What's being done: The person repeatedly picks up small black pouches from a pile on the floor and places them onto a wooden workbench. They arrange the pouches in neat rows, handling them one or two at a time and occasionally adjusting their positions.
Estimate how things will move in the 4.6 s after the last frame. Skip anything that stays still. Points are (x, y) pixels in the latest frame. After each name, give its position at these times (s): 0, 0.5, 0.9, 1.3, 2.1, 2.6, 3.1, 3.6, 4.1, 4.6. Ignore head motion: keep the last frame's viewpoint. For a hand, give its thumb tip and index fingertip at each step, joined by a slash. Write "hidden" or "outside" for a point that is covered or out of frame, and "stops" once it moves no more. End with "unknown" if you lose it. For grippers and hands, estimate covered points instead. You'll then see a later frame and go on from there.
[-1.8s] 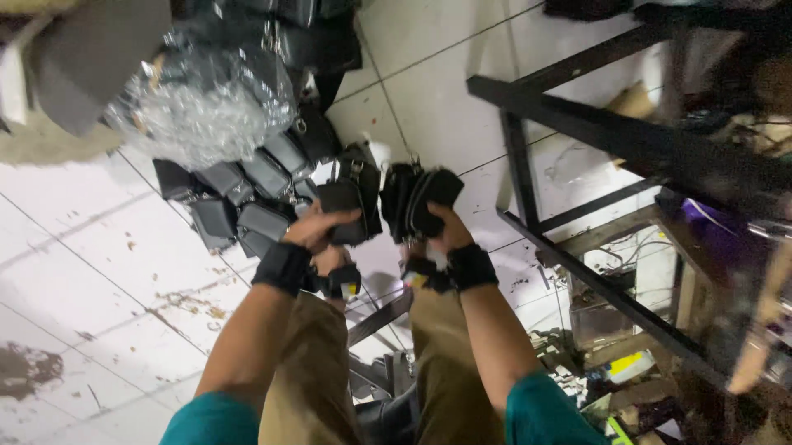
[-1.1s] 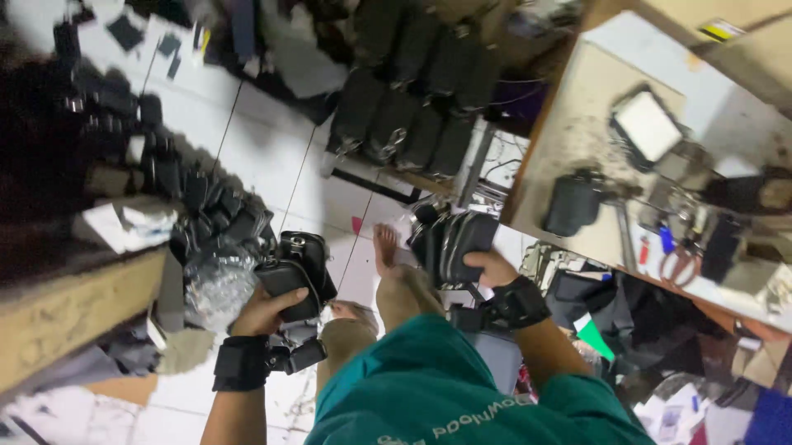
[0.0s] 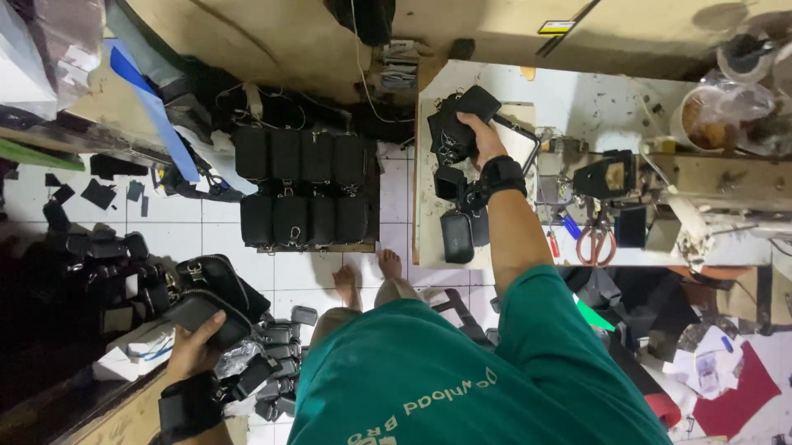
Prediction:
bunch of black zip pouches: (213, 307) (244, 270) (246, 268) (248, 272) (250, 250) (237, 261) (227, 248) (227, 244) (230, 239) (293, 217)
stack of black zip pouches: (462, 121) (416, 122) (399, 123) (403, 121) (407, 102) (366, 85) stops
black pouch with silver zipper: hidden hidden hidden hidden (440, 113) (427, 110) (429, 105) (321, 194) (314, 192) hidden
left hand: (221, 314)/(210, 304) (259, 287)/(241, 260) (259, 287)/(246, 263) (259, 286)/(247, 264) (264, 270)/(252, 253) (249, 274)/(236, 263) (240, 262)/(232, 250) (243, 256)/(229, 239) (243, 252)/(231, 236) (304, 226)/(296, 210)
right hand: (459, 115)/(457, 114) (416, 154)/(445, 100) (408, 165)/(419, 100) (406, 149)/(433, 97) (431, 123)/(429, 94) (417, 127)/(435, 87) (418, 124)/(436, 84) (319, 216)/(323, 172) (312, 211)/(322, 175) (322, 213)/(322, 202)

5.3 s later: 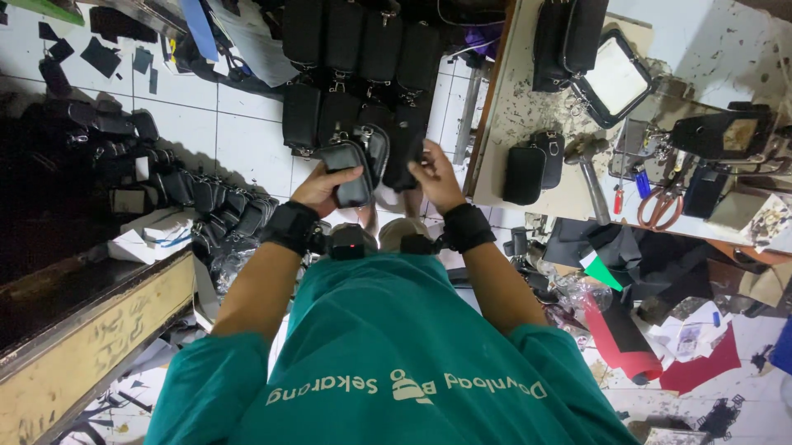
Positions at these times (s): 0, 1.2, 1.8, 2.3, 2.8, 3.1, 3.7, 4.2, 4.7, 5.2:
bunch of black zip pouches: (353, 167) (363, 166) (413, 117) (418, 105) (463, 67) (471, 61) (430, 61) (386, 90) (387, 99) (350, 121)
stack of black zip pouches: (567, 40) (646, 24) (582, 35) (556, 36) (559, 40) (542, 55) (509, 63) stops
open black pouch with white lining: (613, 79) (613, 79) (613, 79) (613, 79) (613, 79) (613, 79) (566, 97) (562, 103) (602, 95) (653, 103)
left hand: (366, 170)/(361, 156) (369, 170)/(365, 150) (424, 124)/(416, 110) (430, 108)/(419, 91) (472, 65)/(462, 51) (483, 47)/(481, 52) (441, 62)/(430, 49) (397, 85)/(385, 76) (402, 89)/(391, 79) (356, 122)/(350, 110)
right hand: (410, 163)/(417, 139) (541, 75)/(573, 60) (521, 59)/(583, 3) (497, 85)/(559, 16) (510, 52)/(570, 1) (529, 46)/(546, 33) (534, 74)/(557, 47) (562, 104)/(586, 93) (617, 97)/(625, 97) (677, 117)/(694, 104)

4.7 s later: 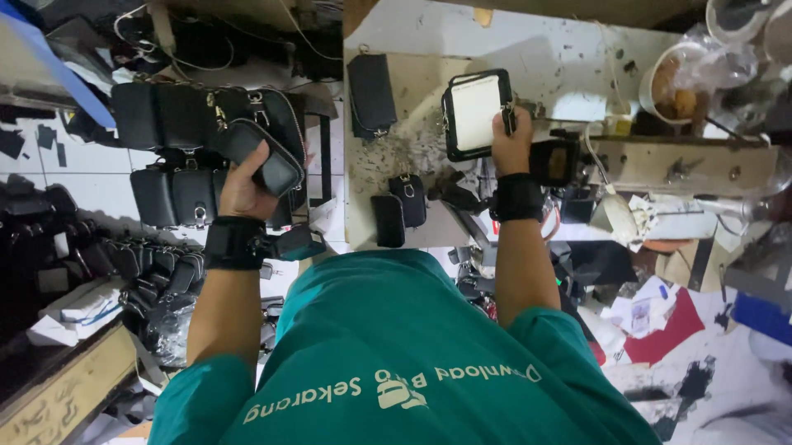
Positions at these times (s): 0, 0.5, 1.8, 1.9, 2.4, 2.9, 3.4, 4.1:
bunch of black zip pouches: (264, 146) (246, 168) (184, 428) (182, 430) (147, 357) (219, 252) (326, 184) (333, 146)
open black pouch with white lining: (478, 114) (496, 123) (119, 314) (103, 332) hidden hidden hidden hidden
black pouch with metal clasp: hidden hidden hidden hidden (125, 334) (290, 177) (498, 99) (413, 84)
left hand: (274, 136)/(267, 127) (249, 169)/(247, 158) (177, 423)/(181, 415) (187, 429)/(177, 419) (157, 339)/(154, 322) (227, 246)/(225, 224) (333, 177)/(321, 158) (342, 142)/(326, 118)
right hand: (498, 113)/(506, 112) (538, 125)/(549, 112) (143, 289)/(159, 267) (144, 305)/(153, 285) (129, 335)/(137, 327) (304, 177)/(305, 155) (507, 105)/(518, 89) (419, 88)/(424, 73)

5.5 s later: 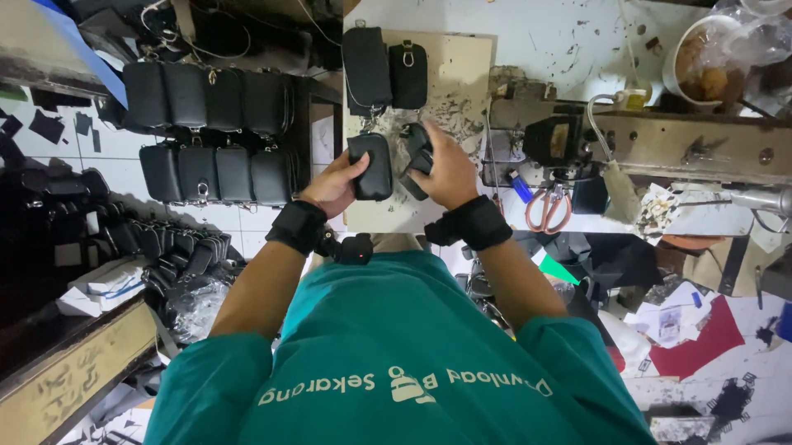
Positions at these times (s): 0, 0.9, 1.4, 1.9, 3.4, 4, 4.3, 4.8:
bunch of black zip pouches: (370, 167) (345, 159) (338, 160) (335, 155) (380, 182) (391, 189) (398, 184) (392, 189)
black double pouch with clasp: (417, 161) (385, 156) (376, 162) (389, 163) (424, 101) (410, 102) (396, 95) (401, 102)
left hand: (371, 156)/(374, 144) (335, 145)/(342, 138) (329, 147)/(337, 140) (324, 141)/(328, 133) (389, 182)/(388, 160) (395, 200)/(401, 161) (398, 200)/(396, 168) (393, 203)/(396, 170)
right hand: (411, 172)/(424, 124) (398, 185)/(382, 130) (381, 189)/(373, 137) (410, 170)/(395, 133) (442, 87)/(438, 85) (417, 83)/(411, 85) (406, 74)/(400, 77) (397, 82)/(410, 73)

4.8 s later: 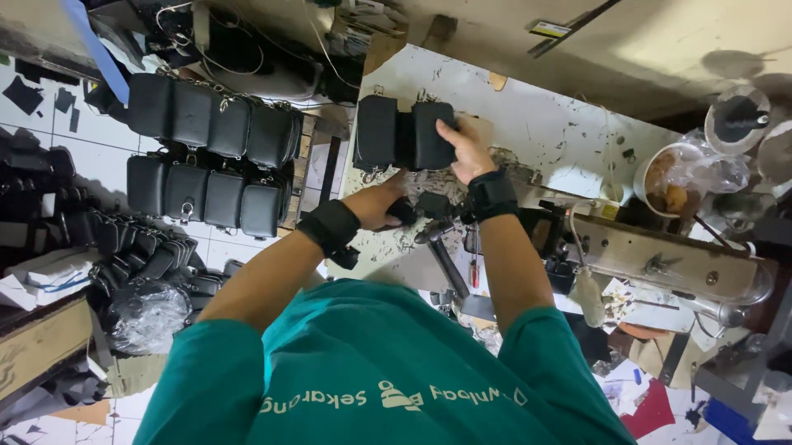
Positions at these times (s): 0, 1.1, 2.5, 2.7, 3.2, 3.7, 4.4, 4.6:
stack of black zip pouches: (376, 131) (383, 122) (387, 129) (389, 129) (370, 180) (370, 180) hidden hidden
black double pouch with clasp: (432, 135) (431, 128) (424, 135) (427, 135) (403, 186) (403, 186) hidden hidden
left hand: (400, 225)/(407, 194) (380, 110)/(355, 85) (373, 165)/(358, 100) (375, 164)/(360, 101) (273, 226)/(261, 212) (251, 283)/(250, 281) (248, 320)/(246, 319) (246, 303)/(244, 302)
right hand: (426, 115)/(436, 108) (432, 126)/(456, 111) (422, 136)/(435, 122) (425, 138)/(441, 122) (438, 166)/(438, 156) (310, 246)/(309, 241) (257, 271)/(261, 263) (237, 259)/(240, 247)

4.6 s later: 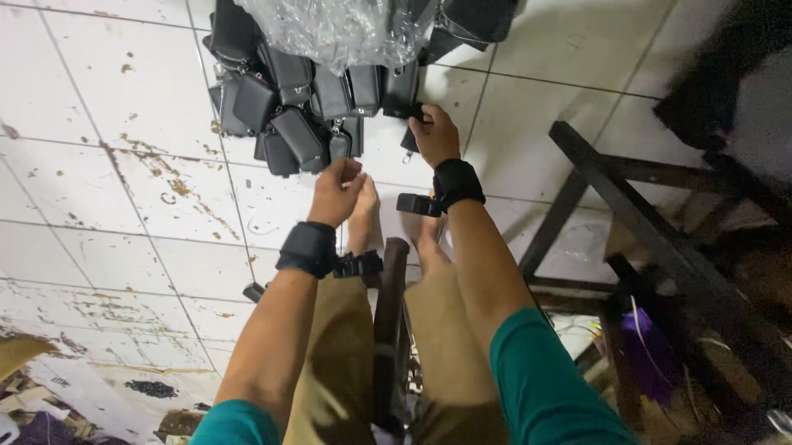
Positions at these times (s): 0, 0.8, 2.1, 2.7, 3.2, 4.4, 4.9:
small black pouches with clasp: (415, 131) (439, 136) (420, 124) (417, 124) (421, 128) outside outside
bunch of black leather pouches: (363, 89) (359, 95) (376, 104) (371, 113) (378, 116) hidden hidden
left hand: (363, 173)/(359, 166) (369, 96)/(325, 90) (391, 110)/(365, 101) (396, 111)/(363, 100) (403, 124)/(378, 112) unknown
right hand: (411, 115)/(424, 107) (430, 139)/(447, 142) (409, 115)/(426, 99) (403, 118)/(419, 96) (403, 124)/(416, 108) outside outside

